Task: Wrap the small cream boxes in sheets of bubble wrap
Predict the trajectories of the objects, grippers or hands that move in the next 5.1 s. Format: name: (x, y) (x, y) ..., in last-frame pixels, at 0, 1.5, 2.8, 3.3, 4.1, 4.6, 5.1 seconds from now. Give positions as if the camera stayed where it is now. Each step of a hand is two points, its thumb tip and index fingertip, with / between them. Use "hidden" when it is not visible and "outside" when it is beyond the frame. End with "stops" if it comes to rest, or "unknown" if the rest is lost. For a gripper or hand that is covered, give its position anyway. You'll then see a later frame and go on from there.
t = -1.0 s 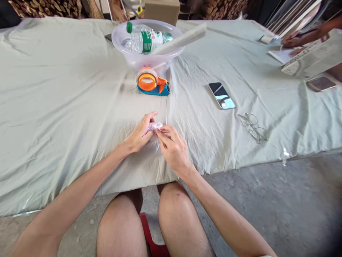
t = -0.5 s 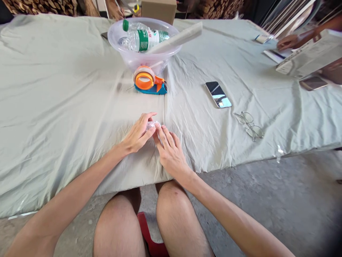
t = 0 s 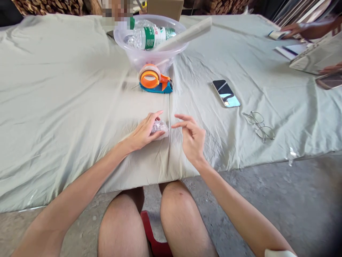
clear bubble wrap sheet: (160, 129) (159, 130) (150, 115) stops
left hand: (164, 132)/(164, 112) (165, 139)/(159, 115) (141, 114)/(152, 104) (140, 113)/(152, 103) (138, 115)/(151, 102) (138, 115)/(151, 105) (147, 115)/(147, 102)
right hand: (183, 126)/(169, 128) (163, 107)/(160, 115) (150, 108)/(150, 111) (153, 107)/(152, 111) (155, 104)/(154, 111) (155, 104)/(152, 109) (152, 101)/(151, 106)

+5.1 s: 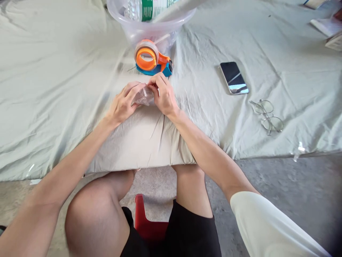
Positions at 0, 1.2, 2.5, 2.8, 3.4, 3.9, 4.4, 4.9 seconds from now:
clear bubble wrap sheet: (144, 96) (141, 94) (137, 92) (138, 93) (137, 92) (134, 92) stops
left hand: (141, 98)/(142, 84) (145, 105)/(139, 80) (145, 102)/(138, 80) (145, 101)/(139, 80) (144, 102)/(138, 80) (144, 99)/(138, 81) (145, 101)/(136, 82) (142, 99)/(138, 85)
right hand: (146, 82)/(146, 89) (144, 84)/(142, 87) (140, 92)/(139, 88) (145, 89)/(141, 91) (141, 90)/(140, 91) (143, 88)/(139, 88) (139, 93)/(137, 95) (139, 91)/(133, 93)

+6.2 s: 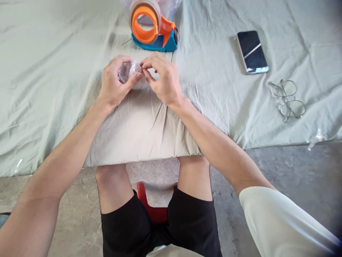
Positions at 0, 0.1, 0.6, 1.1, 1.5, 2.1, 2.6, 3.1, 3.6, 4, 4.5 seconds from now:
clear bubble wrap sheet: (131, 72) (131, 72) (131, 71) (131, 71) (133, 73) (137, 75) (133, 72) (134, 73) (134, 77) (137, 79) (136, 76)
left hand: (144, 76)/(135, 66) (140, 73)/(134, 65) (145, 69)/(132, 64) (145, 71)/(133, 65) (146, 77)/(136, 64) (149, 81)/(142, 63) (145, 73)/(141, 62) (146, 77)/(141, 62) (136, 68)/(142, 63) (138, 72)/(142, 71) (139, 72)/(142, 69)
right hand: (136, 68)/(139, 74) (136, 70)/(136, 73) (136, 71)/(139, 78) (140, 66)/(140, 75) (140, 60)/(145, 71) (151, 48)/(151, 64) (138, 70)/(139, 75) (140, 62)/(143, 73) (140, 80)/(131, 73) (137, 83)/(130, 71) (141, 73)/(134, 67)

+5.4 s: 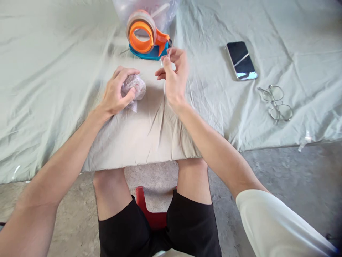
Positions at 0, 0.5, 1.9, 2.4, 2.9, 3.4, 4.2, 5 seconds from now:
clear bubble wrap sheet: (134, 89) (133, 89) (132, 90) (133, 91) (133, 90) (139, 93) (145, 93) (148, 97)
small strip of clear tape: (165, 61) (215, 32) (187, 164) (206, 152) (203, 160) (203, 168) hidden hidden
left hand: (138, 90)/(138, 73) (136, 89)/(136, 72) (135, 87)/(134, 72) (135, 83)/(133, 71) (135, 86)/(134, 71) (142, 94)/(140, 73) (147, 101)/(144, 80) (139, 94)/(138, 79)
right hand: (159, 46)/(166, 51) (200, 22)/(208, 29) (186, 152)/(188, 162) (211, 156)/(201, 157) (206, 169)/(205, 175) (208, 107)/(192, 118) (148, 83)/(142, 78) (156, 69)/(152, 75)

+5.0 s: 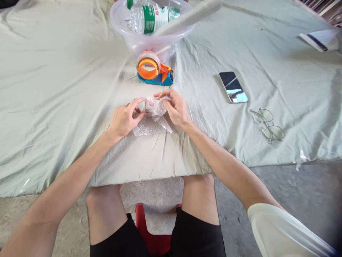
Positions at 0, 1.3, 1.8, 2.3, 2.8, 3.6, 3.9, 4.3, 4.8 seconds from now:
clear bubble wrap sheet: (152, 116) (148, 112) (147, 112) (140, 108) (143, 114) (147, 115) stops
small white and gold cream box: (153, 107) (151, 107) (163, 94) (182, 91) stops
left hand: (144, 113)/(144, 101) (140, 110)/(145, 103) (147, 121)/(146, 102) (142, 122)/(153, 109) (148, 125)/(150, 103) (140, 113)/(136, 94) (140, 113)/(137, 95) (135, 111)/(135, 94) (139, 111)/(139, 96)
right hand: (161, 96)/(157, 99) (149, 115)/(148, 96) (161, 99)/(158, 91) (176, 98)/(182, 84) (147, 119)/(143, 99) (155, 108)/(152, 94) (151, 117)/(146, 100) (155, 108)/(147, 102) (156, 110)/(155, 96)

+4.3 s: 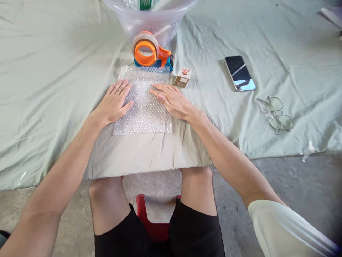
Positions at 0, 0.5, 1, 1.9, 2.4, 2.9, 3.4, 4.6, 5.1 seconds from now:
small white and gold cream box: (182, 77) (182, 77) (182, 77) (198, 58) (145, 98) (145, 94) (146, 96) (150, 98) (151, 95)
left hand: (133, 102)/(133, 84) (137, 102)/(136, 86) (138, 104)/(134, 90) (140, 107)/(136, 85) (142, 106)/(137, 87) (142, 107)/(139, 88) (123, 95)/(128, 94) (125, 93)/(131, 90) (130, 104)/(128, 91)
right hand: (153, 98)/(146, 93) (155, 102)/(154, 87) (155, 103)/(155, 87) (187, 65)/(210, 40) (146, 108)/(136, 89) (146, 100)/(144, 86) (148, 101)/(144, 87) (163, 101)/(155, 80) (153, 104)/(146, 89)

